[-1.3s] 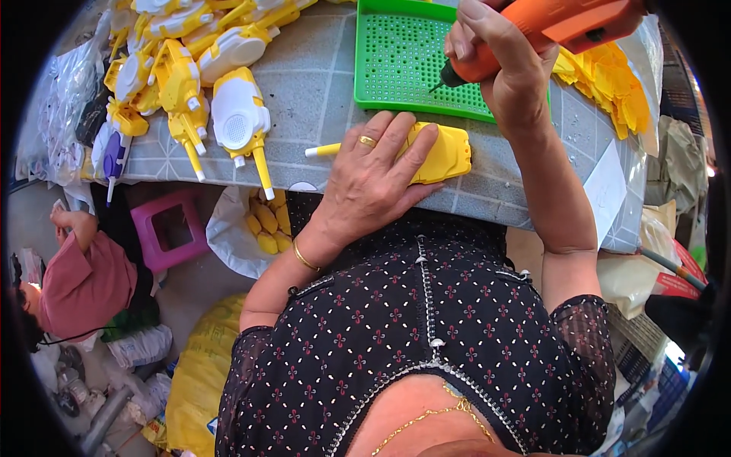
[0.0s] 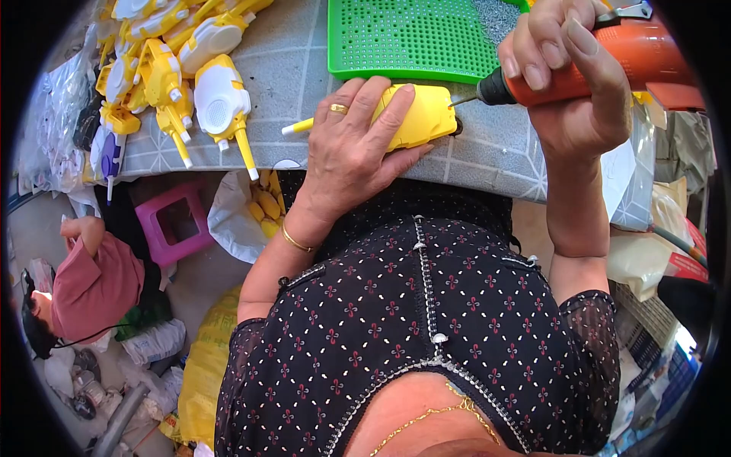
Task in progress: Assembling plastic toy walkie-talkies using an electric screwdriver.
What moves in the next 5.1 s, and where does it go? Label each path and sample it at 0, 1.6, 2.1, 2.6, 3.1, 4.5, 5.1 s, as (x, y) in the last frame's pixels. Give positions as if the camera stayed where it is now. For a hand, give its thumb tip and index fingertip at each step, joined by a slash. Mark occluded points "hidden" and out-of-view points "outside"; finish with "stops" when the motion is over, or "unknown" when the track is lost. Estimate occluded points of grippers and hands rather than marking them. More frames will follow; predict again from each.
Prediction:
orange electric screwdriver: (600, 66) (616, 67) (642, 26) stops
yellow toy walkie-talkie: (403, 118) (304, 188) (259, 201) hidden hidden hidden hidden
yellow toy walkie-talkie: (222, 97) (222, 97) (222, 97) (235, 95) (251, 121) (417, 148) (389, 151)
yellow plastic battery cover: hidden hidden hidden hidden (678, 122) (440, 117) (407, 153)
left hand: (414, 146)/(410, 91) (339, 210)/(305, 159) (270, 208)/(247, 190) (251, 112)/(209, 74) (194, 93)/(205, 61) (380, 123)/(386, 84) (329, 118)/(387, 94)

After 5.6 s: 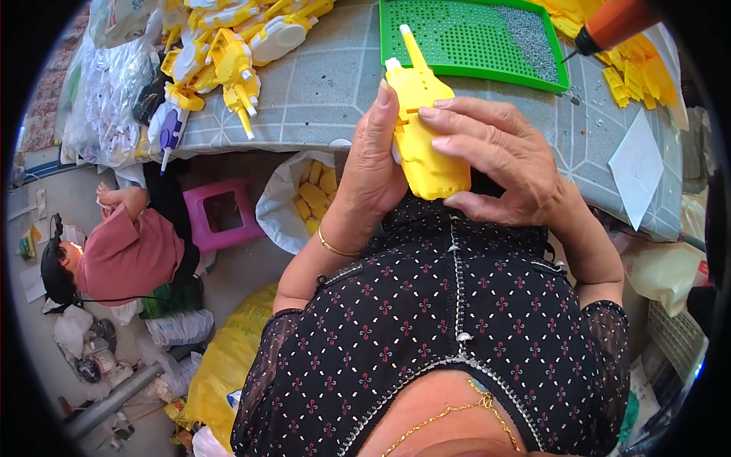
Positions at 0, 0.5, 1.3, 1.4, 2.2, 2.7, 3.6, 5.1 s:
orange electric screwdriver: (620, 19) (620, 19) (620, 19) (620, 19) outside outside outside (580, 35)
yellow toy walkie-talkie: (427, 135) (398, 99) (424, 102) stops
yellow plastic battery cover: (434, 154) (419, 111) (445, 99) stops
left hand: (367, 87)/(427, 82) (363, 90)/(368, 60) (441, 129)/(426, 82) stops
right hand: (452, 192)/(434, 140) (445, 158)/(433, 102) (466, 121)/(467, 81) (466, 121)/(468, 82) outside outside outside (473, 1)/outside

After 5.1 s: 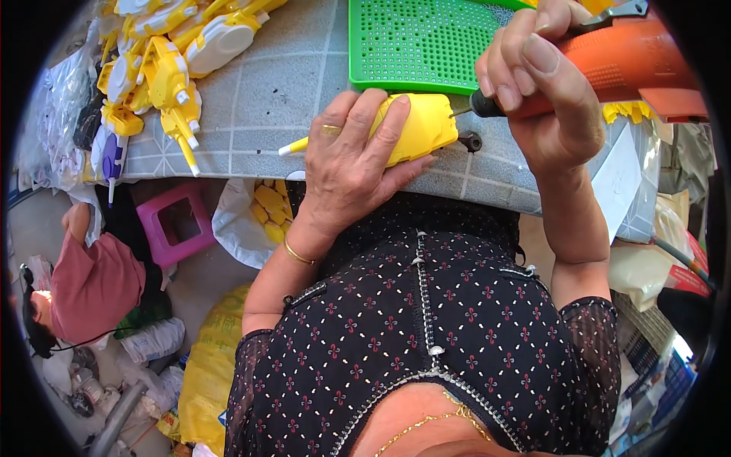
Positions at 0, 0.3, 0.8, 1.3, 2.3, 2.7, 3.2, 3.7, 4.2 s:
orange electric screwdriver: (600, 69) (602, 69) (583, 54) (632, 109) outside stops
yellow toy walkie-talkie: (402, 128) (402, 129) (401, 125) (323, 208) hidden hidden hidden hidden hidden
yellow toy walkie-talkie: hidden hidden hidden hidden outside (315, 89) (329, 122) (363, 138) (392, 150)
yellow plastic battery cover: (427, 122) (428, 124) (427, 121) (352, 193) hidden hidden hidden hidden hidden
yellow plastic battery cover: hidden hidden hidden hidden hidden hidden (626, 99) (617, 142) (418, 165)
left hand: (419, 158)/(405, 102) (419, 157)/(406, 101) (422, 155)/(412, 97) (357, 232)/(338, 192) (284, 225)/(275, 208) (317, 152)/(314, 85) (302, 129)/(348, 92) (316, 127)/(380, 105) (320, 133)/(395, 106)
right hand: (516, 32)/(538, 21) (515, 44)/(540, 43) (462, 68)/(502, 64) (596, 177)/(602, 46) outside (367, 50)/(341, 101) (608, 119)/(608, 121) (628, 152)/(626, 132) (429, 184)/(434, 127)

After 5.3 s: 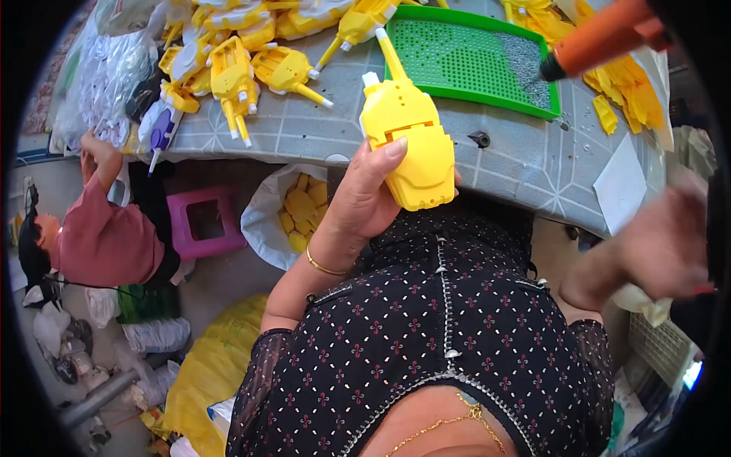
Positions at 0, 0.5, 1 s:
yellow toy walkie-talkie: (409, 143) (413, 142) (400, 131)
yellow plastic battery cover: (421, 166) (424, 162) (410, 147)
left hand: (398, 133)/(428, 117) (362, 121)/(417, 104) (380, 120)/(407, 104)
right hand: (658, 256)/(658, 196) (440, 206)/(429, 159) (428, 183)/(421, 137)

